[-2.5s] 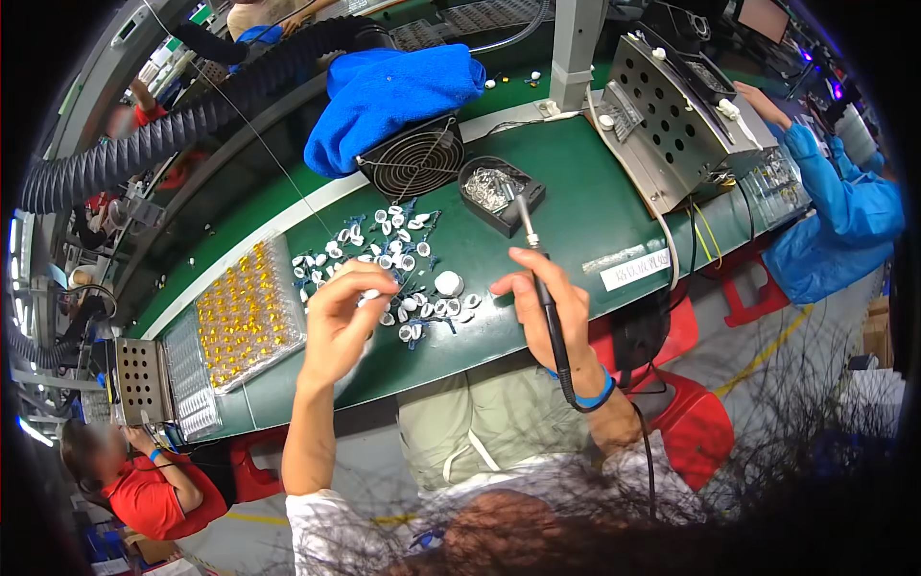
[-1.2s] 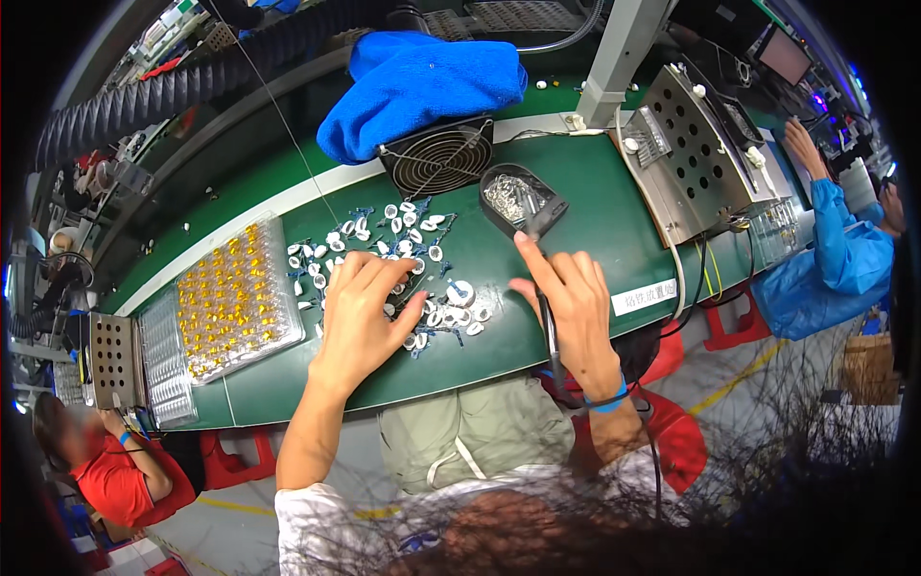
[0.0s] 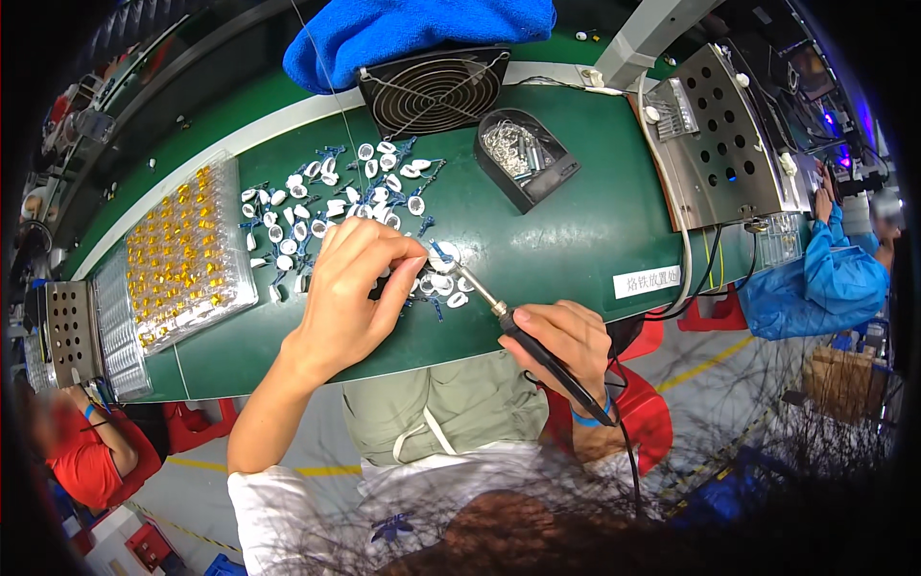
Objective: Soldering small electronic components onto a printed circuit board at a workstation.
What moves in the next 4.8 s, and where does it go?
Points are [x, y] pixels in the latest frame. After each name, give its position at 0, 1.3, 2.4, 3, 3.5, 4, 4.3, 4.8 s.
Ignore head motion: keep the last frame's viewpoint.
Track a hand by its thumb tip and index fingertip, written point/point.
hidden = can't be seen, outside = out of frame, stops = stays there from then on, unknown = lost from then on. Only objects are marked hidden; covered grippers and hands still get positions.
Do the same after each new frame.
soldering iron: [524, 338] [531, 319] [524, 333] [518, 336] [528, 336] [527, 337] [521, 337] [519, 336]
left hand: [413, 263]/[415, 257] [205, 279]/[205, 260] [436, 256]/[441, 240] [431, 259]/[439, 244] [433, 262]/[441, 247] [435, 261]/[443, 224] stops
right hand: [501, 341]/[517, 311] [509, 331]/[533, 298] [502, 340]/[529, 312] [496, 343]/[520, 313] [503, 344]/[532, 313] [504, 343]/[529, 313] [502, 344]/[522, 314] [500, 344]/[520, 311]

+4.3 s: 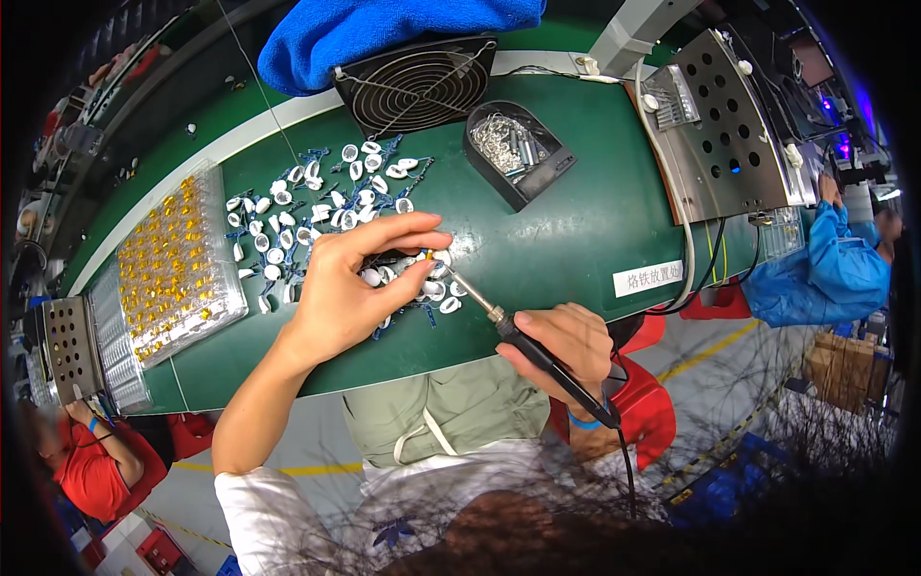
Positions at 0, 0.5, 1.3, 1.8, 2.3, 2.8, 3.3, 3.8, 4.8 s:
soldering iron: [518, 340] [516, 338] [522, 337] [519, 337] [516, 337] [517, 340] [543, 320] [567, 272] [540, 295]
white earbud shell with blue circuit board: [440, 262] [441, 262] [442, 261] [441, 262] [441, 261] [442, 264] [433, 256] [271, 203] hidden
left hand: [423, 266]/[434, 219] [425, 269]/[436, 221] [426, 263]/[442, 227] [425, 265]/[438, 225] [424, 265]/[436, 224] [426, 266]/[439, 226] [420, 266]/[435, 233] [265, 207]/[266, 189] [186, 157]/[191, 156]

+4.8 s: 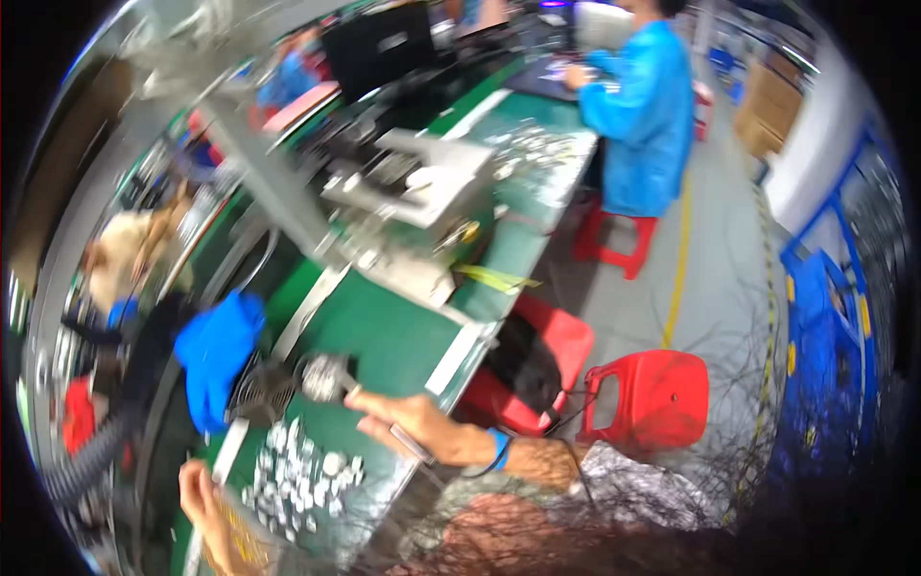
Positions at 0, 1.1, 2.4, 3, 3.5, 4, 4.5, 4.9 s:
soldering iron: [399, 431] [368, 438] [408, 461] stops
left hand: [204, 472]/[206, 471] [228, 495]/[222, 485] [336, 455]/[330, 446] [338, 458]/[334, 450] [339, 458]/[334, 450] [338, 462]/[329, 440] stops
right hand: [367, 425]/[353, 398] [370, 462]/[344, 456] [404, 475]/[395, 447] stops

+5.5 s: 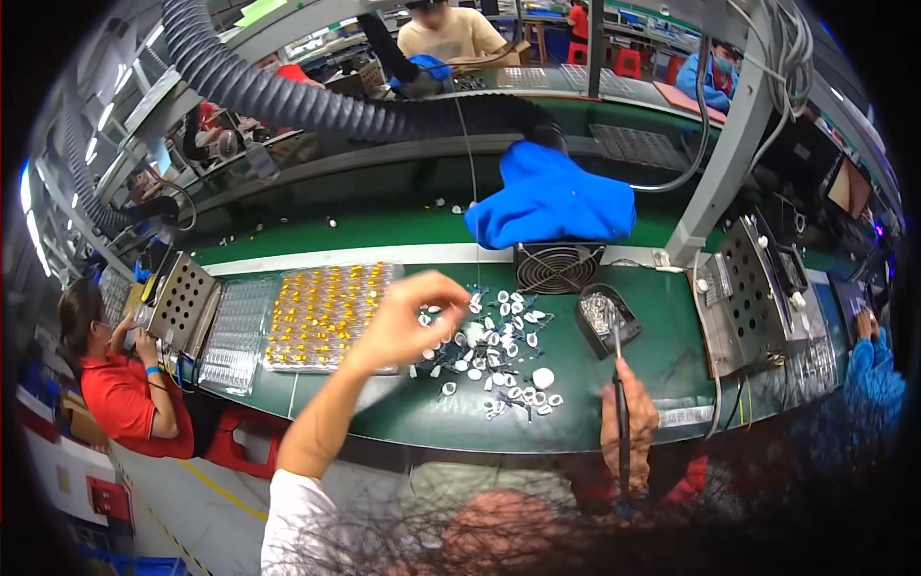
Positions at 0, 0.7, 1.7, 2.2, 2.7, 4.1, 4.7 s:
soldering iron: [620, 395] [637, 400] [597, 402] [568, 404] [583, 399] [574, 445] [573, 445]
white earbud shell with blue circuit board: [473, 302] [464, 223] stops
left hand: [457, 312]/[467, 301] [468, 210]/[476, 202] [526, 375]/[531, 370] [519, 374]/[532, 358] [368, 283]/[372, 273] [529, 378]/[537, 370] [532, 375]/[540, 368]
right hand: [611, 389]/[619, 359] [621, 406]/[629, 382] [579, 401]/[578, 385] [551, 420]/[548, 400] [554, 410]/[565, 392] [555, 445]/[581, 426] [554, 447]/[579, 425]

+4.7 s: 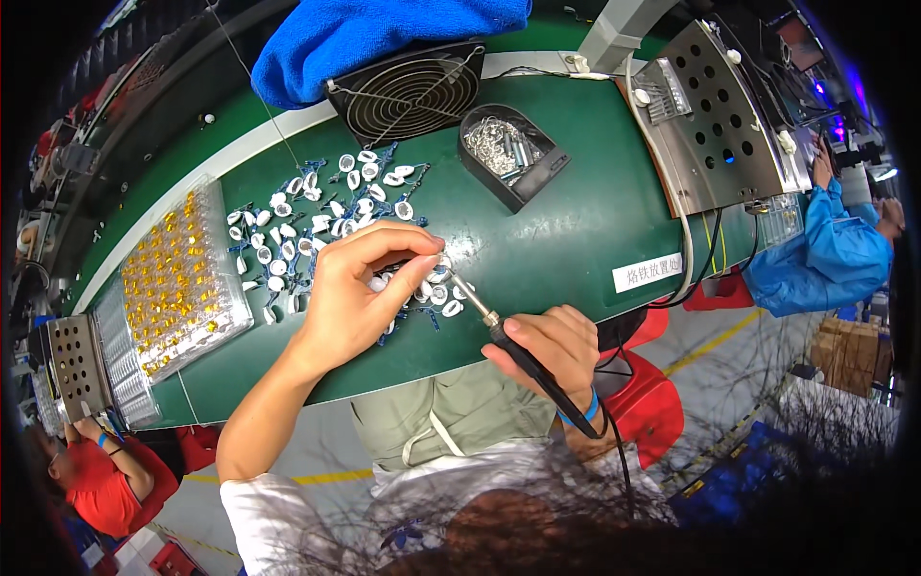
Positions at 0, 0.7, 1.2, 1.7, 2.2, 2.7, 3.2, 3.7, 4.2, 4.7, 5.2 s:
soldering iron: [509, 344] [512, 346] [515, 346] [511, 345] [511, 348] [556, 257] [536, 270] [548, 288] [529, 287] [479, 293] [501, 284]
white earbud shell with blue circuit board: [439, 269] [439, 269] [440, 266] [440, 264] [440, 269] [449, 257] [279, 116] hidden hidden hidden hidden
white earbud shell with blue circuit board: hidden hidden hidden hidden hidden hidden hidden [204, 135] [393, 259] [433, 269] [436, 267]
left hand: [424, 264]/[432, 250] [427, 263]/[433, 248] [422, 271]/[427, 216] [423, 269]/[429, 217] [424, 273]/[430, 224] [422, 273]/[432, 251] [210, 110]/[212, 98] [204, 131]/[204, 121] [390, 263]/[385, 242] [413, 290]/[425, 272] [191, 248]/[195, 229]
right hand: [486, 348]/[510, 320] [487, 348]/[510, 322] [489, 354]/[517, 321] [485, 353]/[512, 320] [486, 356]/[512, 325] [529, 267]/[547, 222] [503, 279]/[520, 240] [512, 289]/[531, 254] [491, 295]/[495, 284] [464, 315]/[449, 298] [464, 299]/[462, 293]

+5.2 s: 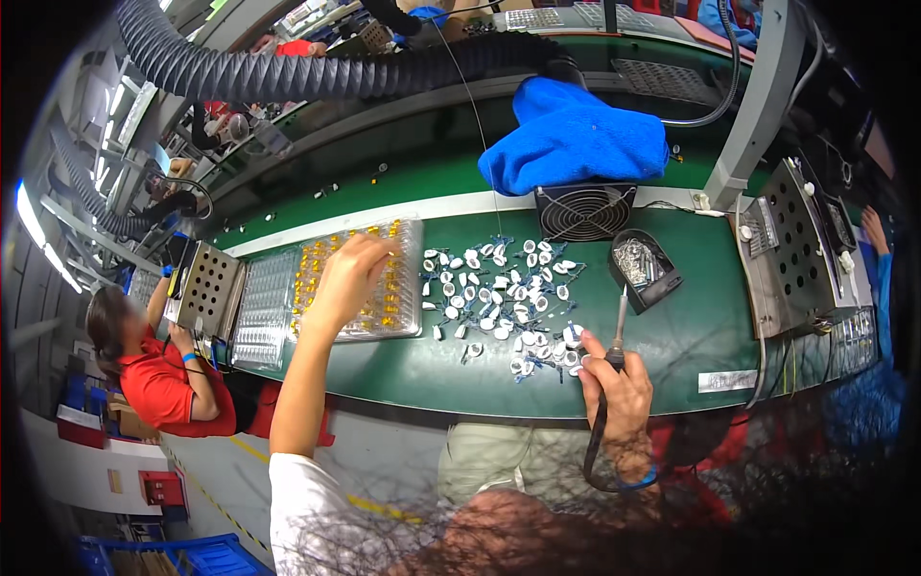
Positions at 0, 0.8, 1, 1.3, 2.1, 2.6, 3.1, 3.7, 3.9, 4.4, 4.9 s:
soldering iron: [614, 363] [635, 399] [632, 415] [613, 411] [606, 411] [615, 412] [610, 412] [608, 411] [607, 411] [609, 413] [667, 349]
small gold battery: hidden [549, 297] [554, 306] [564, 325] [567, 330] [567, 331] [571, 333] [571, 332] [571, 331] [572, 333] hidden
left hand: [385, 259]/[395, 247] [537, 299]/[548, 283] [552, 317]/[559, 295] [562, 336]/[569, 315] [564, 339]/[572, 317] [563, 341]/[573, 320] [563, 340]/[582, 323] [563, 338]/[582, 321] [562, 338]/[582, 320] [564, 339]/[583, 323] [551, 343]/[571, 330]
right hand: [584, 369]/[586, 361] [605, 410]/[632, 368] [606, 418]/[632, 384] [595, 409]/[620, 389] [589, 410]/[611, 390] [596, 412]/[622, 392] [592, 412]/[617, 390] [589, 413]/[612, 389] [589, 414]/[612, 391] [590, 415]/[615, 392] [648, 353]/[665, 322]

